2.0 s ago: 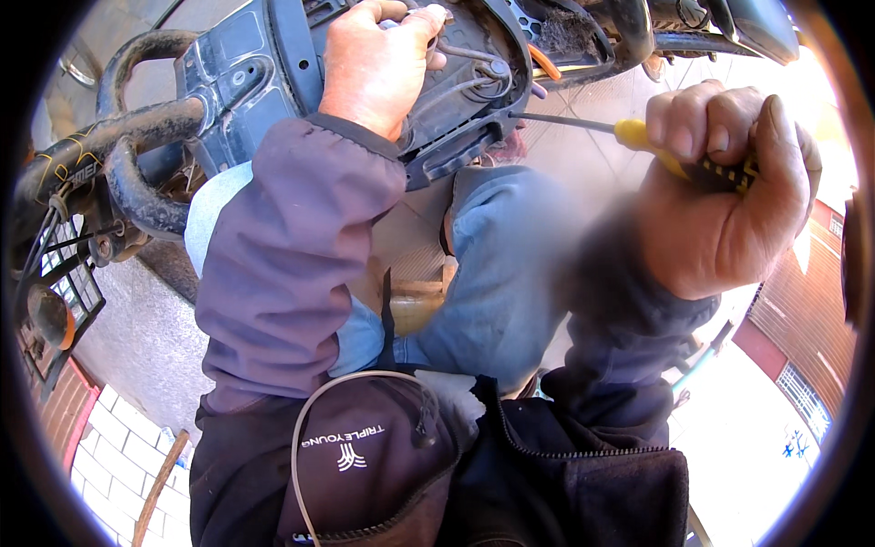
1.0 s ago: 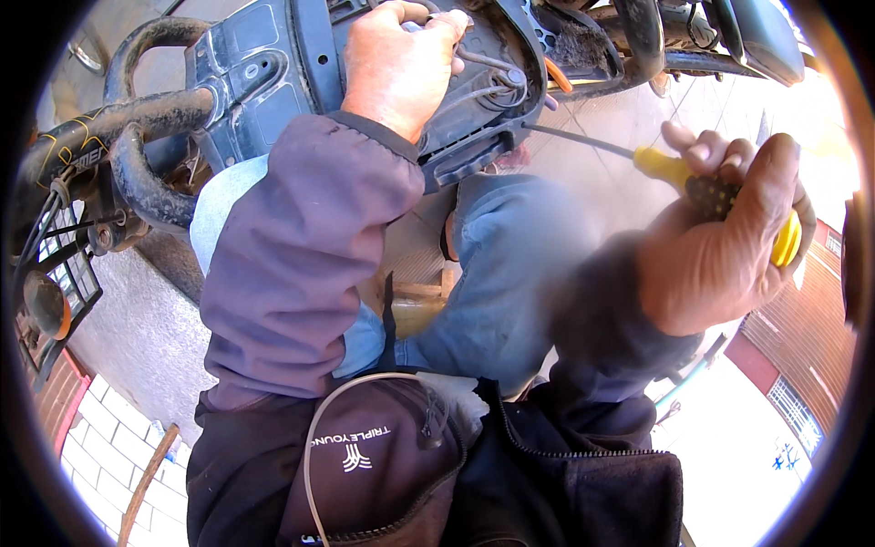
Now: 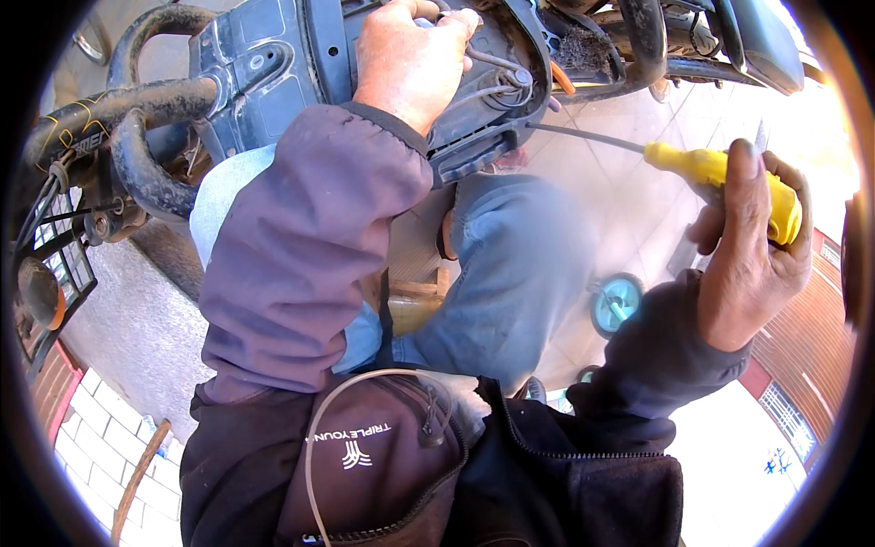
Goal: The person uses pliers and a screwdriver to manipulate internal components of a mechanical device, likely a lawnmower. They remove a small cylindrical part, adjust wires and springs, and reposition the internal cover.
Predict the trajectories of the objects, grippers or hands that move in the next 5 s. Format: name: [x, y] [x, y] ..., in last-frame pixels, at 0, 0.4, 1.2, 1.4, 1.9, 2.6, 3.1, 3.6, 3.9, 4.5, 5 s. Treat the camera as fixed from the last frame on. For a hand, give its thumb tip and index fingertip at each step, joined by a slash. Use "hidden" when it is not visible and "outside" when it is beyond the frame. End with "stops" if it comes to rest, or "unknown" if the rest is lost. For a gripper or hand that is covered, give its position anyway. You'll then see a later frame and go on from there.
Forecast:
yellow and black screwdriver: [667, 157] [657, 171] [659, 172] [664, 174] [657, 176] [655, 172] [650, 171] [665, 177] [648, 164] [672, 157] [661, 174]
right hand: [724, 148]/[749, 147] [706, 196]/[726, 165] [693, 224]/[716, 178] [696, 226]/[722, 179] [792, 204]/[767, 189] [748, 176]/[767, 133] [760, 196]/[776, 192] [774, 213]/[785, 180] [760, 178]/[757, 185] [757, 164]/[760, 159] [709, 208]/[741, 182]

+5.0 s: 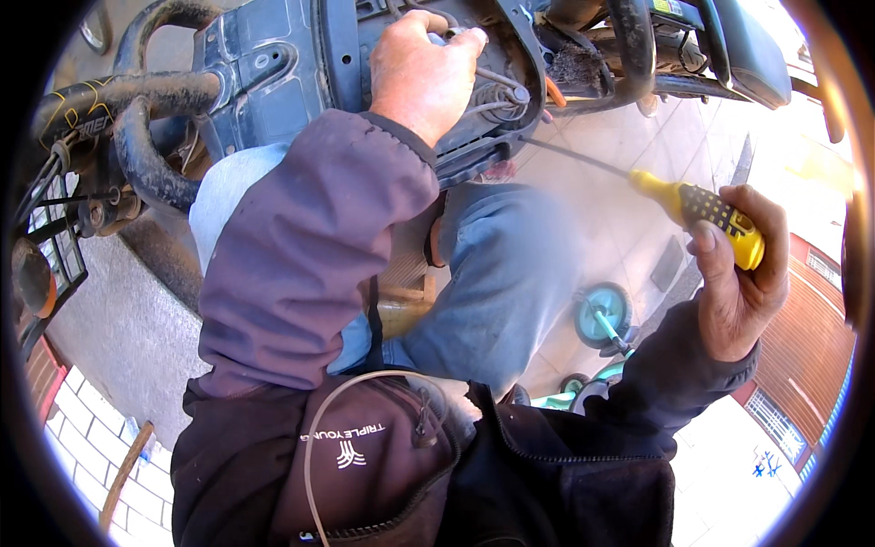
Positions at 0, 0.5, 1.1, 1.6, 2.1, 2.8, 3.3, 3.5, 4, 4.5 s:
right hand: [696, 215]/[726, 192] [719, 169]/[725, 182] [686, 189]/[711, 186] [673, 226]/[705, 200] [671, 223]/[700, 195] [699, 187]/[710, 180] [695, 197]/[708, 189] [688, 202]/[707, 188] [717, 195]/[714, 174] [683, 231]/[710, 191]

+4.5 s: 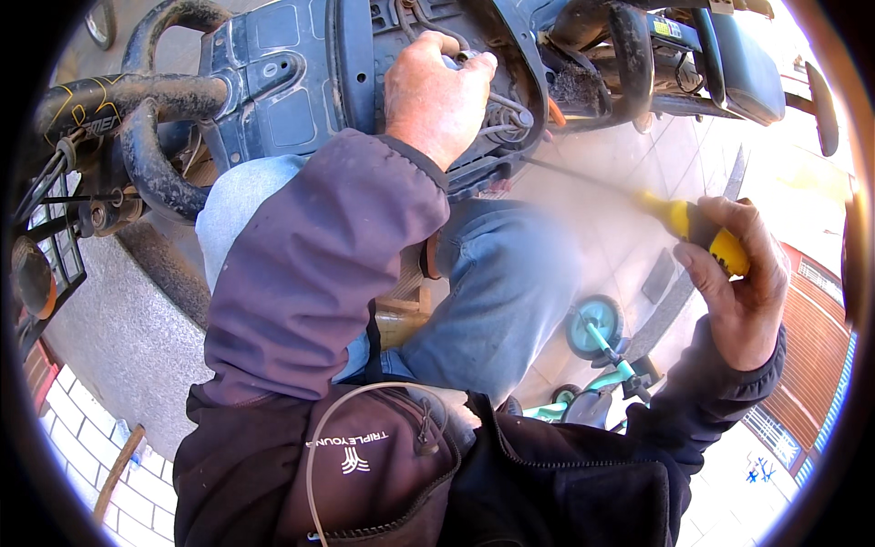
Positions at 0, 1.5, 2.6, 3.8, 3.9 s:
right hand: [676, 252]/[703, 214] [674, 242]/[696, 222] [706, 222]/[709, 212] [724, 213]/[714, 207] [721, 213]/[714, 206]

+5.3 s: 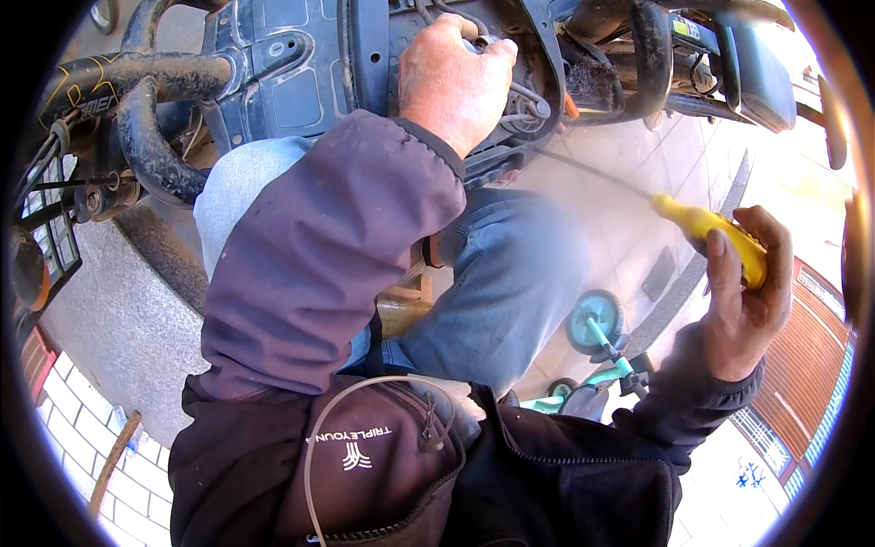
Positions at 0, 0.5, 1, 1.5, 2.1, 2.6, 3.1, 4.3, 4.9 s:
right hand: [705, 238]/[737, 207] [717, 234]/[741, 202] [714, 232]/[742, 199] [721, 227]/[736, 202] [715, 235]/[744, 197] [711, 239]/[741, 199] [709, 245]/[740, 202] [705, 259]/[740, 213] [712, 244]/[745, 200]

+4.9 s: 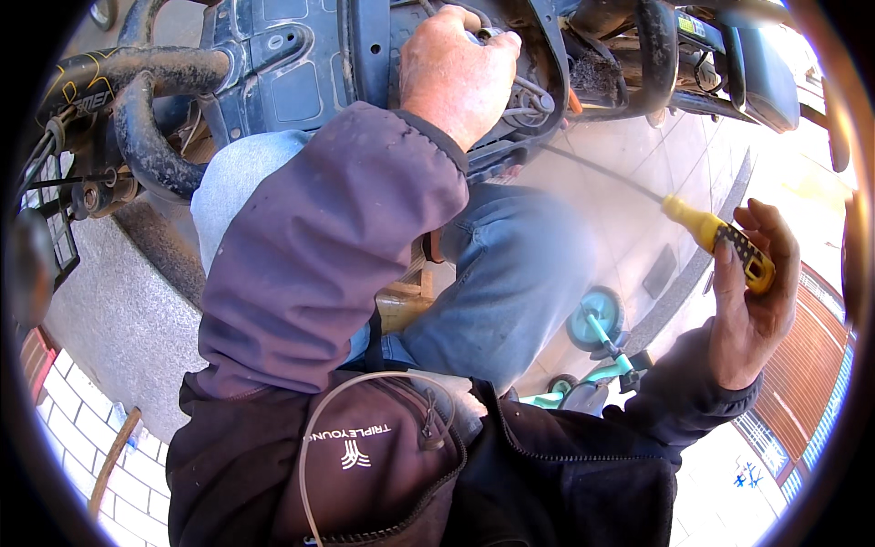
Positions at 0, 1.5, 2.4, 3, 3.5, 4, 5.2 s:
yellow and black screwdriver: [673, 208] [686, 133] [677, 167] [674, 180] [684, 169] [687, 161] [693, 181]
left hand: [513, 43]/[492, 38] outside [488, 311]/[496, 297] [482, 301]/[489, 291] [486, 305]/[491, 293] [489, 304]/[497, 293] [490, 308]/[498, 294]
right hand: [717, 244]/[751, 201] [721, 235]/[740, 184] [754, 219]/[783, 157] [756, 215]/[807, 157] [749, 181]/[789, 138] [767, 211]/[765, 166] [797, 241]/[792, 191]

